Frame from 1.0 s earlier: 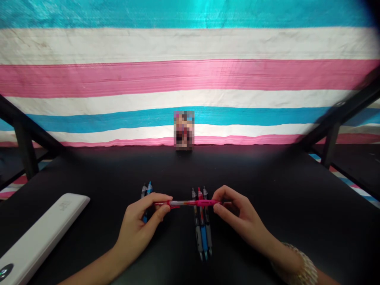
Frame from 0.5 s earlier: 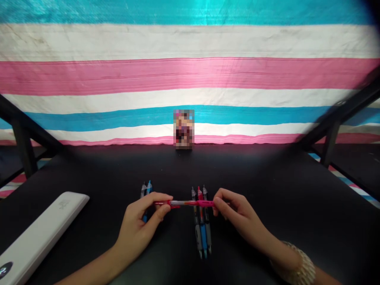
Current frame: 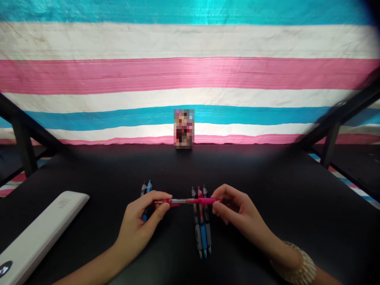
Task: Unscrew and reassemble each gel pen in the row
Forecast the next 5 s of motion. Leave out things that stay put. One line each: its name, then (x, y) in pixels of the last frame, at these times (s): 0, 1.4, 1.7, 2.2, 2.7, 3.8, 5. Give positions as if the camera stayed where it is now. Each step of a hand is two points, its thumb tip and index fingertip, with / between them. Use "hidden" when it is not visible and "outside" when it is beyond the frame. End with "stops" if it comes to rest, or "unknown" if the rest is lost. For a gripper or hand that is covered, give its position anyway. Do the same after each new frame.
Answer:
pink gel pen: (188, 201) (194, 198) (189, 205) (187, 204) (186, 202) (187, 208) (170, 204)
right hand: (210, 202)/(213, 204) (230, 200)/(234, 199) (218, 206)/(221, 208) (211, 205)/(207, 207) (212, 204)/(209, 205) (214, 205)/(215, 215) (211, 217)/(205, 221)

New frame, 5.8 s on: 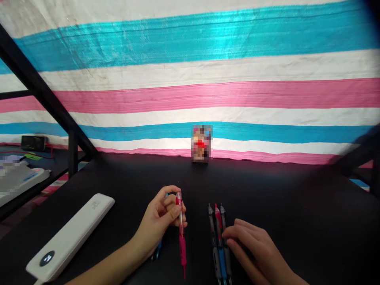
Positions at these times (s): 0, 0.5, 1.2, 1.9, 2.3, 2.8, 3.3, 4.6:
pink gel pen: (181, 232) (180, 228) (174, 220) (166, 227) (180, 200) stops
black gel pen with grey grip: (214, 241) (214, 241) (214, 241) (214, 241) (214, 241) (206, 249) (204, 241) (209, 223)
left hand: (183, 204)/(180, 191) (183, 204)/(179, 190) (180, 195)/(177, 182) (172, 205)/(177, 191) (182, 210)/(187, 198) (205, 245)/(214, 245) (200, 241)/(208, 231) (188, 222)/(197, 219)
right hand: (232, 239)/(222, 242) (231, 238)/(223, 245) (230, 238)/(223, 245) (231, 238)/(223, 242) (233, 235)/(225, 238) (239, 230)/(232, 233) (225, 250)/(222, 250) (232, 232)/(229, 235)

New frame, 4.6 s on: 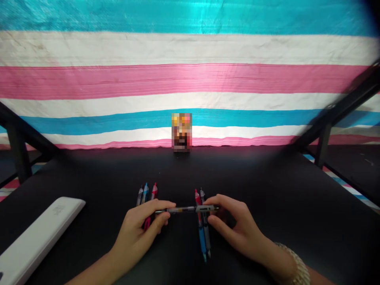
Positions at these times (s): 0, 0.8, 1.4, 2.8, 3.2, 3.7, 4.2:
black gel pen with grey grip: (186, 210) (184, 206) (184, 208) (184, 206) (184, 205) (191, 199) (193, 200)
left hand: (167, 212)/(175, 208) (168, 208)/(174, 203) (165, 207)/(173, 203) (168, 206)/(173, 202) (168, 205)/(174, 201) (162, 200)/(165, 197) (161, 201)/(161, 199)
right hand: (209, 213)/(206, 216) (209, 204)/(211, 210) (206, 206)/(212, 214) (209, 201)/(216, 217) (207, 204)/(211, 212) (229, 200)/(234, 199) (235, 201)/(240, 201)

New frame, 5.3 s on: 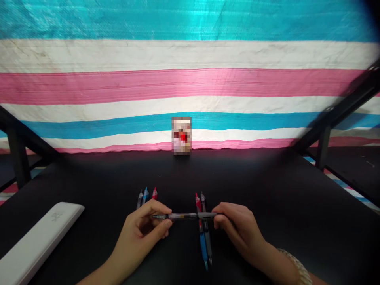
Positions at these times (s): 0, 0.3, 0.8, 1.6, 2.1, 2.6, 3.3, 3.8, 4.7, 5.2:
black gel pen with grey grip: (185, 216) (184, 212) (182, 213) (183, 214) (183, 219) (167, 226) (161, 238) (159, 239) (152, 227) (149, 225)
left hand: (171, 219)/(169, 215) (169, 213)/(167, 210) (168, 212)/(166, 210) (170, 215)/(169, 212) (166, 218)/(169, 214) (163, 202)/(164, 190) (166, 207)/(165, 195) (167, 208)/(165, 196) (162, 197)/(159, 187) (162, 197)/(164, 185)
right hand: (213, 215)/(211, 221) (214, 211)/(211, 211) (211, 214)/(208, 217) (209, 212)/(211, 222) (207, 215)/(217, 233) (203, 232)/(196, 223) (205, 229)/(197, 225) stops

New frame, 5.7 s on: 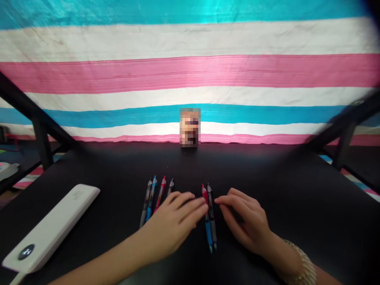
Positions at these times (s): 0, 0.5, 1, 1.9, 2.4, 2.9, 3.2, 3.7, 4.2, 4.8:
red gel pen with blue grip: (207, 217) (203, 217) (196, 221) (194, 204) (193, 210) (195, 202) (194, 202) (193, 201) (193, 197) (193, 197)
left hand: (189, 217)/(209, 207) (197, 227)/(214, 229) (196, 223)/(203, 228) (184, 208)/(193, 199) (186, 215)/(189, 211) (175, 205)/(184, 198) (174, 204)/(182, 199) (175, 202)/(183, 195) (175, 197)/(183, 193) (174, 195)/(183, 192)
right hand: (224, 206)/(215, 205) (226, 207)/(217, 206) (224, 207)/(215, 206) (219, 206)/(214, 211) (218, 204)/(211, 206) (224, 197)/(227, 214) (220, 201)/(216, 202) (215, 200)/(217, 206) (217, 197)/(218, 208) (218, 195)/(220, 205)

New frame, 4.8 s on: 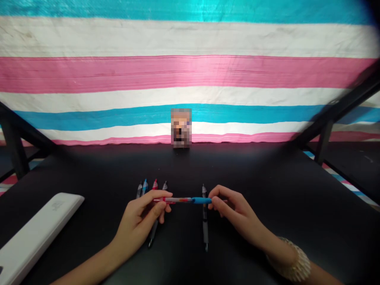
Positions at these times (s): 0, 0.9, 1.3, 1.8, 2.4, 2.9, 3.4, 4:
red gel pen with blue grip: (183, 200) (183, 200) (185, 199) (190, 195) (191, 193) (191, 193) (190, 197) (184, 202)
left hand: (164, 200)/(173, 196) (164, 200)/(173, 195) (163, 198)/(169, 194) (162, 195)/(166, 195) (159, 193)/(163, 192) (159, 193)/(163, 192) (162, 199)/(167, 196) (166, 203)/(170, 200)
right hand: (209, 197)/(211, 207) (207, 199)/(211, 209) (208, 199)/(212, 201) (222, 194)/(227, 195) (230, 193)/(235, 193) (230, 194)/(235, 193) (221, 196)/(227, 196) (212, 198)/(213, 205)

